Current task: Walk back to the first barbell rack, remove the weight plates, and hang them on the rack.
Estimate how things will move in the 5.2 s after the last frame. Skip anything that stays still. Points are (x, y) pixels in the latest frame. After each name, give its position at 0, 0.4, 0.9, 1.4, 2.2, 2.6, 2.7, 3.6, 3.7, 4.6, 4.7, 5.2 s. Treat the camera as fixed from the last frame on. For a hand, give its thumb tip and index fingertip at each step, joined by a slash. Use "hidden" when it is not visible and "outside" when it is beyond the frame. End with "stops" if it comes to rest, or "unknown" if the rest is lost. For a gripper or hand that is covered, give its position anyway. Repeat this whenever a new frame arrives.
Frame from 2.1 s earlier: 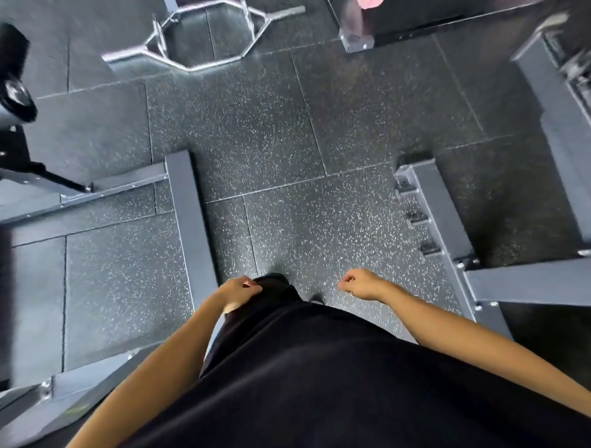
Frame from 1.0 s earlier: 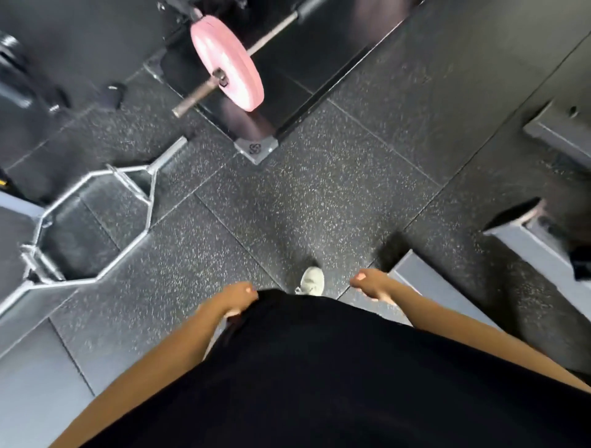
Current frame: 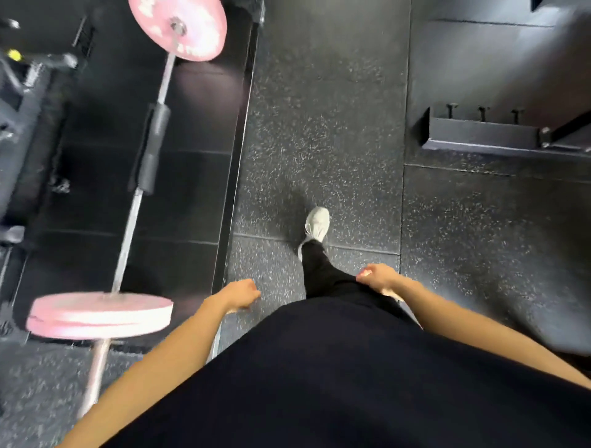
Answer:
left hand: (256, 285)/(252, 291) (266, 123)/(264, 130) outside outside outside outside outside outside outside outside outside outside
right hand: (357, 271)/(358, 273) (361, 116)/(364, 123) (374, 7)/(378, 16) outside outside outside outside outside outside outside outside outside

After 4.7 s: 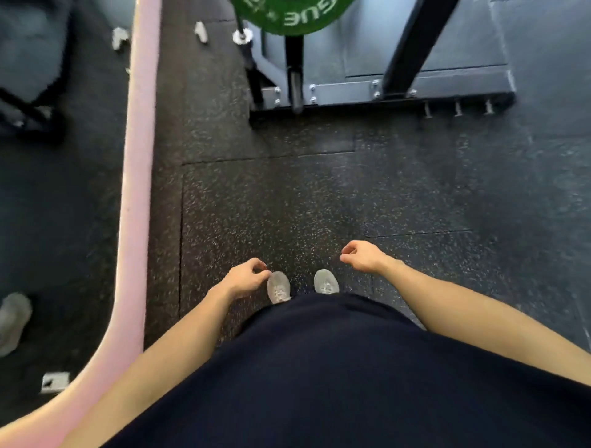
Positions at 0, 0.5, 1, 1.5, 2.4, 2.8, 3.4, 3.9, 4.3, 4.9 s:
left hand: (271, 269)/(266, 267) (256, 89)/(247, 80) outside unknown
right hand: (341, 258)/(344, 254) (350, 120)/(358, 110) outside unknown

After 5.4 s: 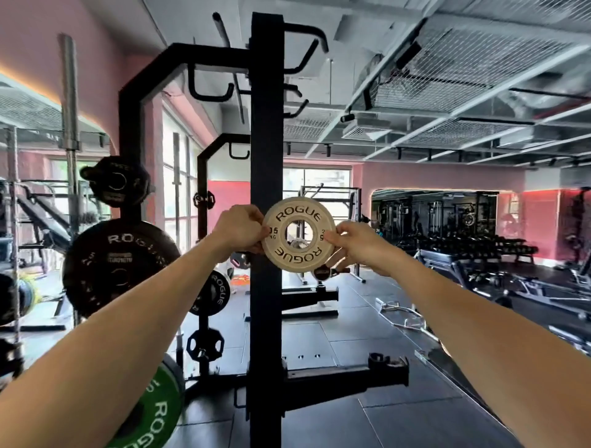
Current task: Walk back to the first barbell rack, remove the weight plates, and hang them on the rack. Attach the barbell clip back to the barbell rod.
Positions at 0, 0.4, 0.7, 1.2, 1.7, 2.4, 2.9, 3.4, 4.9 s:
small white Rogue weight plate: (298, 235) (327, 261) (325, 271) (317, 267) (305, 253) (299, 247) stops
left hand: (263, 232)/(264, 227) (299, 259)/(302, 254) (299, 273)/(301, 266) (292, 271)/(298, 265) (286, 258)/(290, 255) (284, 252)/(287, 248) (284, 250)/(285, 249) (319, 271)/(312, 268) (382, 367)/(377, 362)
right hand: (325, 236)/(326, 242) (350, 259)/(356, 265) (345, 268)/(350, 273) (335, 264)/(338, 268) (319, 254)/(322, 258) (313, 248)/(314, 250) (311, 247)/(312, 250) (335, 259)/(338, 253) (391, 358)/(389, 355)

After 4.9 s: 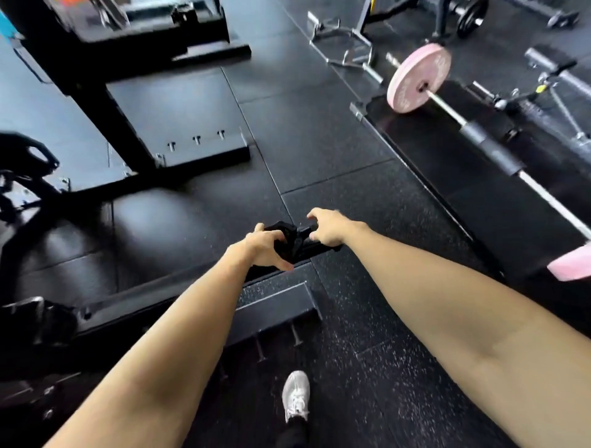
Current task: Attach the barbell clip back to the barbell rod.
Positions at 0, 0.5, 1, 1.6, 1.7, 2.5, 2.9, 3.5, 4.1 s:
black barbell clip: (288, 238) (292, 238) (298, 272) hidden hidden hidden hidden hidden hidden
left hand: (290, 270)/(284, 244) (284, 269)/(282, 253) (284, 332)/(278, 315) unknown
right hand: (312, 237)/(310, 220) (315, 243)/(313, 238) (346, 293)/(343, 288) unknown

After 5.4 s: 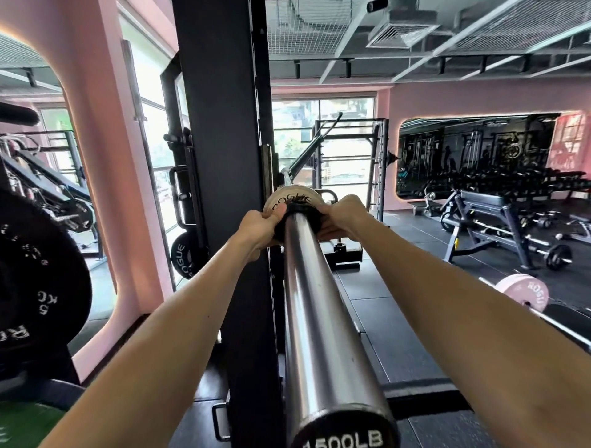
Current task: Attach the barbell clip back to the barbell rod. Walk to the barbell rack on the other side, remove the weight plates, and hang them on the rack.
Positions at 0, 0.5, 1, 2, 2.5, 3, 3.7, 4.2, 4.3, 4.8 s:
left hand: (285, 203)/(283, 225) (287, 203)/(280, 222) (286, 207)/(285, 226) (303, 196)/(314, 215) (289, 196)/(295, 221) (276, 417)/(264, 420) unknown
right hand: (313, 207)/(318, 219) (307, 187)/(320, 200) (292, 184)/(299, 207) (310, 214)/(316, 217) (314, 209)/(318, 222) (321, 404)/(324, 402) unknown

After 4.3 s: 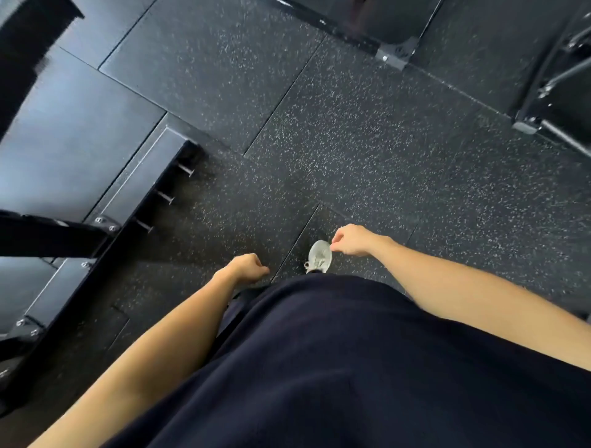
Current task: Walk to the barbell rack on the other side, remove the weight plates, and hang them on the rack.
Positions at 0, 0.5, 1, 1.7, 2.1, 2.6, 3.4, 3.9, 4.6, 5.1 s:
left hand: (267, 269)/(259, 272) (280, 172)/(274, 178) (234, 57)/(229, 66) outside outside outside outside outside outside outside
right hand: (331, 248)/(333, 248) (341, 163)/(343, 167) (284, 29)/(289, 34) outside outside outside outside outside outside outside

